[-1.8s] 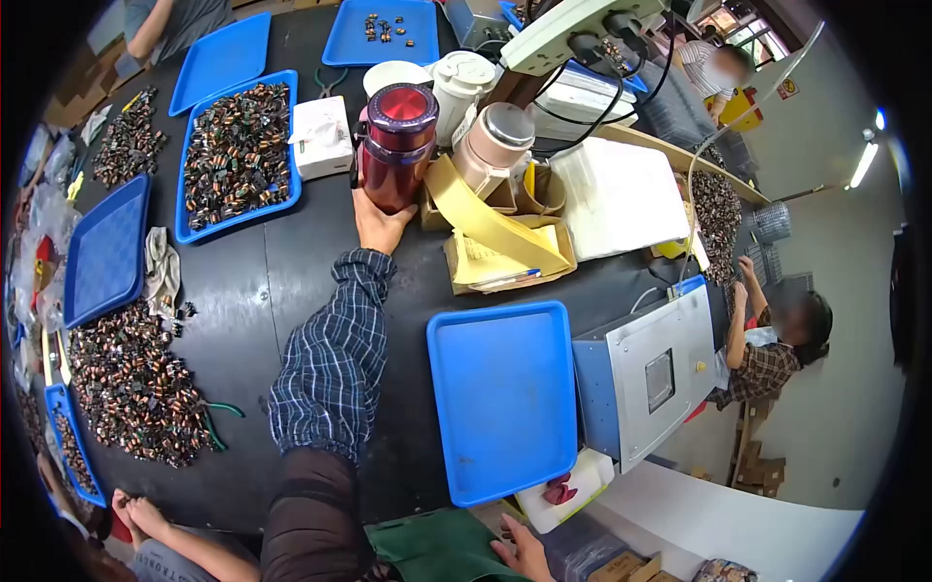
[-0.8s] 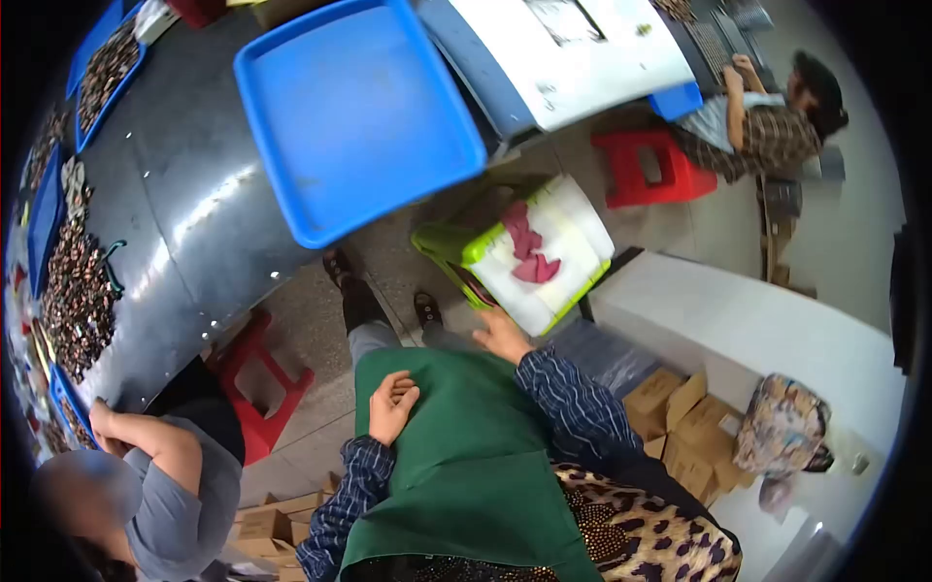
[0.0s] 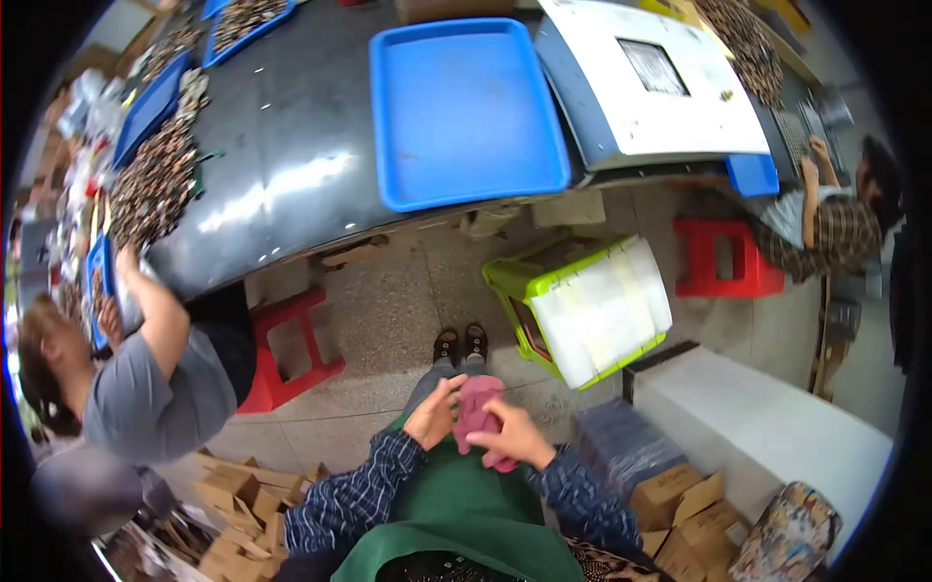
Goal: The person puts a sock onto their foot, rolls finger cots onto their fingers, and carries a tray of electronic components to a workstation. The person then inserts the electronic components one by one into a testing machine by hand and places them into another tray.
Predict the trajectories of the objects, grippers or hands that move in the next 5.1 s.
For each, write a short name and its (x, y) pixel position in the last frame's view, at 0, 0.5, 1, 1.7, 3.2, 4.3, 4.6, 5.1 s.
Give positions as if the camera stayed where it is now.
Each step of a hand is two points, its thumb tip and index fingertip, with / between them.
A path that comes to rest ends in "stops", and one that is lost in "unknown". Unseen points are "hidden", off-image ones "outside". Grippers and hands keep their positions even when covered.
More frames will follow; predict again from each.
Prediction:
pink sock: (478, 407) (397, 416) (380, 422) (443, 415) (470, 350) (460, 362) (506, 291) (652, 205)
pink sock: (499, 458) (474, 481) (467, 482) (521, 461) (510, 453) (461, 423) (509, 375) (649, 257)
left hand: (450, 383)/(464, 377) (357, 354)/(366, 341) (316, 350)/(337, 337) (397, 382)/(393, 349) (427, 299)/(434, 271) (451, 355)/(454, 347) (505, 325)/(512, 314) (617, 212)/(624, 206)
right hand: (472, 438)/(482, 412) (462, 461)/(459, 445) (467, 454)/(446, 442) (423, 411)/(422, 383) (513, 418)/(522, 414) (457, 367)/(472, 368) (526, 324)/(533, 315) (656, 231)/(662, 226)

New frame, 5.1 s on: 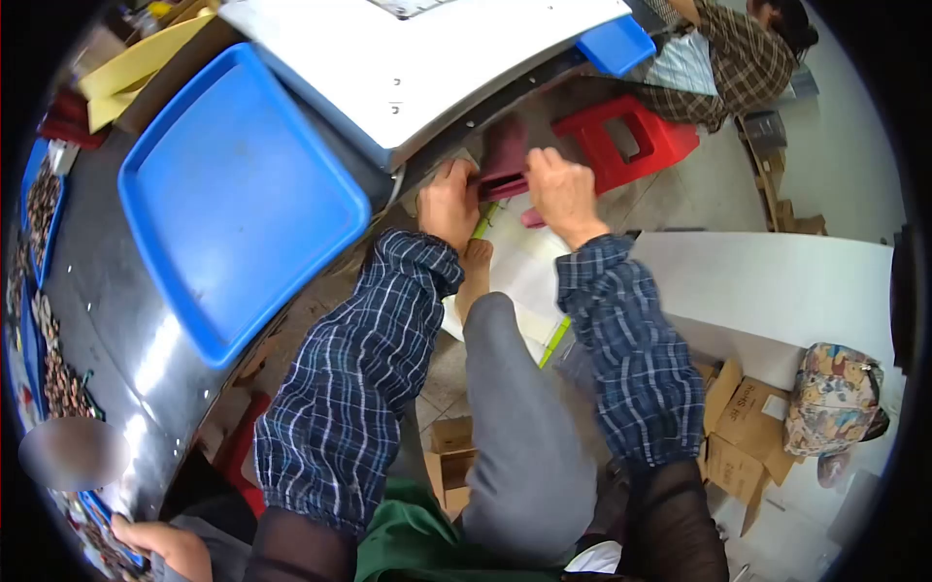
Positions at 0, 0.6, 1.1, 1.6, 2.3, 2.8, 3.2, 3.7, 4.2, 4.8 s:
pink sock: (502, 160) (470, 217) (497, 231) (491, 235) (493, 246) (485, 234) (489, 243) (486, 242) hidden hidden
pink sock: (533, 218) (504, 276) hidden hidden hidden hidden hidden (566, 332) (566, 310) (567, 275)
left hand: (464, 189)/(469, 178) (460, 221)/(457, 217) (491, 285)/(490, 275) (466, 253)/(463, 233) (463, 275)/(459, 266) (458, 293)/(453, 289) (484, 317)/(481, 317) (482, 318)/(485, 320) (399, 396)/(402, 388) (195, 378)/(193, 372)
right hand: (526, 183)/(530, 175) (508, 237)/(506, 242) (499, 292)/(504, 291) (500, 289)/(503, 288) (503, 300)/(506, 292) (515, 277)/(519, 277) (536, 291)/(537, 287) (522, 310)/(522, 304) (512, 231)/(510, 224) (567, 206)/(561, 203)

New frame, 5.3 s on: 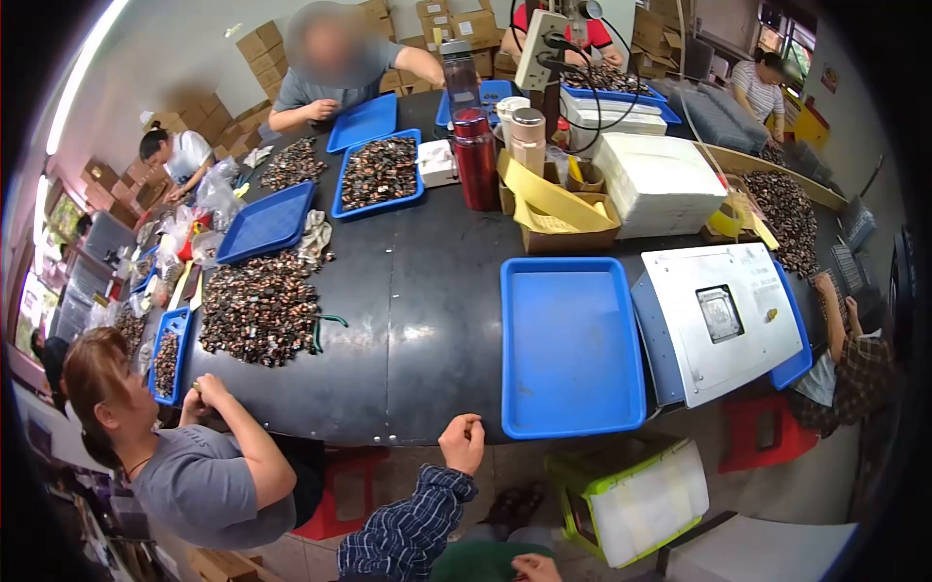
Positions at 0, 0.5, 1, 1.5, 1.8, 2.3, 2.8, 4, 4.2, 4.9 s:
pink sock: (623, 537) (546, 564) (598, 486) (605, 471) (621, 461) (607, 468) (620, 463) (621, 467) (620, 465) (646, 479)
left hand: (476, 421)/(477, 418) (478, 420)/(477, 418) (585, 494)/(579, 481) (582, 465)/(588, 462) (607, 457)/(614, 455) (596, 461)/(603, 456) (559, 441)/(565, 436) (617, 466)/(612, 461) (616, 465)/(611, 456) (627, 443)/(629, 461)
right hand: (519, 559)/(517, 555) (546, 561)/(550, 546) (599, 484)/(606, 471) (619, 481)/(631, 463) (631, 472)/(636, 454) (625, 474)/(626, 470) (667, 447)/(663, 437) (628, 467)/(622, 475) (622, 468)/(625, 467) (654, 477)/(651, 470)

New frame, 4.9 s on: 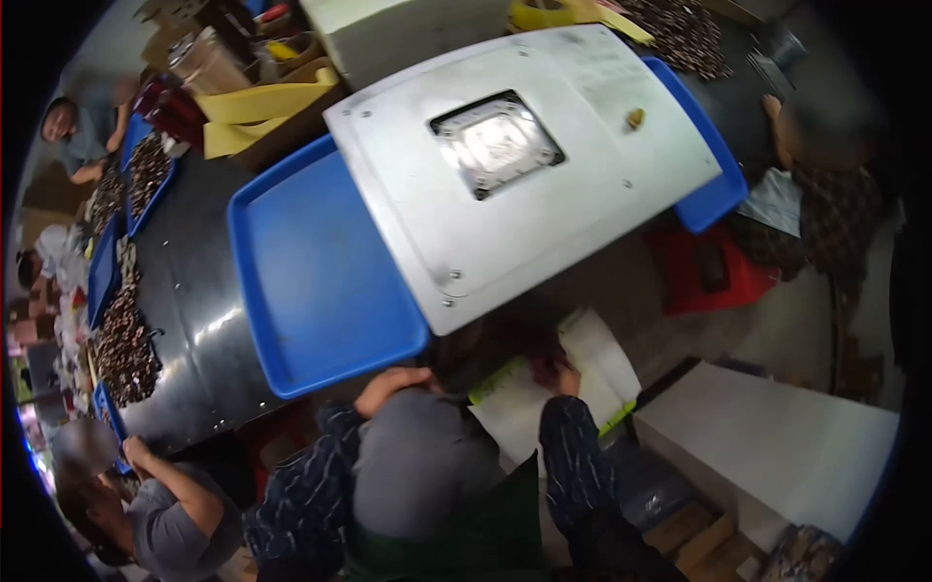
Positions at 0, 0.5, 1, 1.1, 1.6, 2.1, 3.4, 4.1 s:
pink sock: (546, 365) (557, 352) (561, 302) (557, 304) hidden hidden hidden hidden
left hand: (423, 370)/(438, 393) (444, 362)/(462, 394) (552, 295)/(553, 284) (539, 283)/(546, 275) (522, 254)/(532, 248) (501, 284)/(509, 276) unknown
right hand: (555, 361)/(550, 352) (578, 349)/(576, 345) (576, 287)/(573, 287) (570, 283)/(565, 287) (551, 304)/(557, 300) (554, 304)/(553, 296) (524, 369)/(526, 369) (502, 387)/(502, 385)

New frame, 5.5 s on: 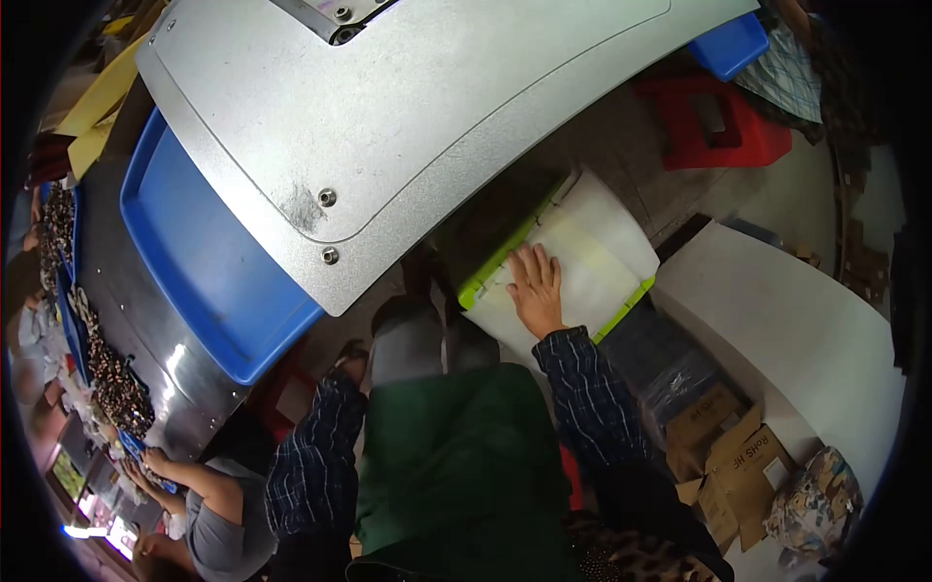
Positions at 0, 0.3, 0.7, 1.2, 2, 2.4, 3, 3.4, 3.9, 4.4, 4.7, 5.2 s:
yellowish rubber finger cots: outside outside outside outside (307, 378) (332, 428) (259, 432) (232, 431) (237, 428) (225, 398) (222, 374) (183, 418)
right hand: (511, 287)/(512, 256) (510, 287)/(510, 253) (519, 247)/(520, 228) unknown

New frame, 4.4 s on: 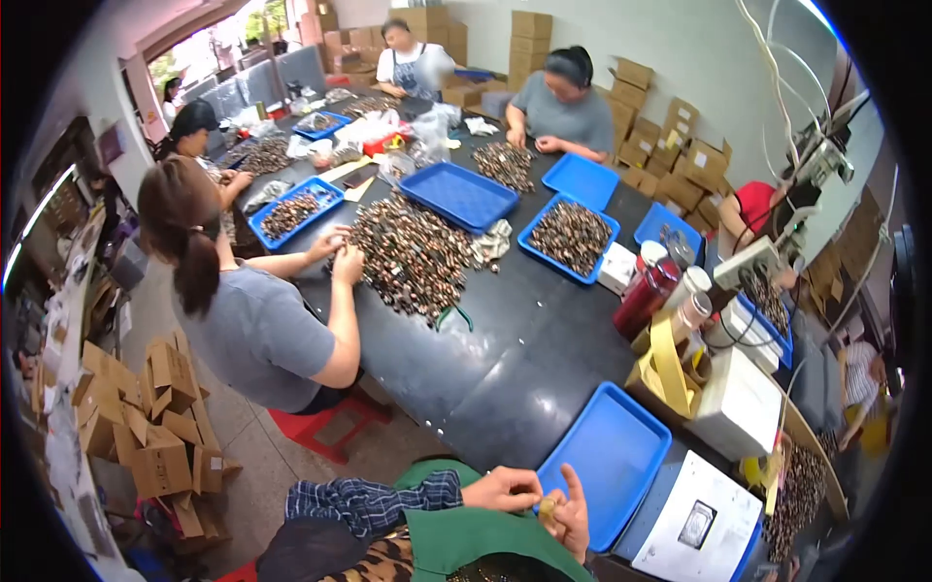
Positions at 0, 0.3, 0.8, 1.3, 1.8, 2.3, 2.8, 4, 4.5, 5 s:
yellowish rubber finger cots: (549, 506) (545, 494) (532, 475) (535, 471) (525, 507) (506, 511) (511, 482) (228, 503) (141, 405) (158, 308)
left hand: (536, 499)/(537, 498) (543, 498)/(551, 497) (552, 479)/(557, 480) (556, 480)/(561, 478) (546, 488)/(552, 483) (535, 497)/(538, 494) (509, 489)/(523, 473) (180, 471)/(187, 467) (134, 393)/(139, 387) (154, 299)/(158, 298)
right hand: (554, 504)/(562, 467) (560, 491)/(566, 465) (579, 477)/(582, 450) (581, 489)/(597, 453) (560, 493)/(571, 461) (536, 511)/(554, 462) (532, 492)/(549, 452) (164, 472)/(166, 463) (115, 370)/(114, 366) (138, 279)/(148, 274)

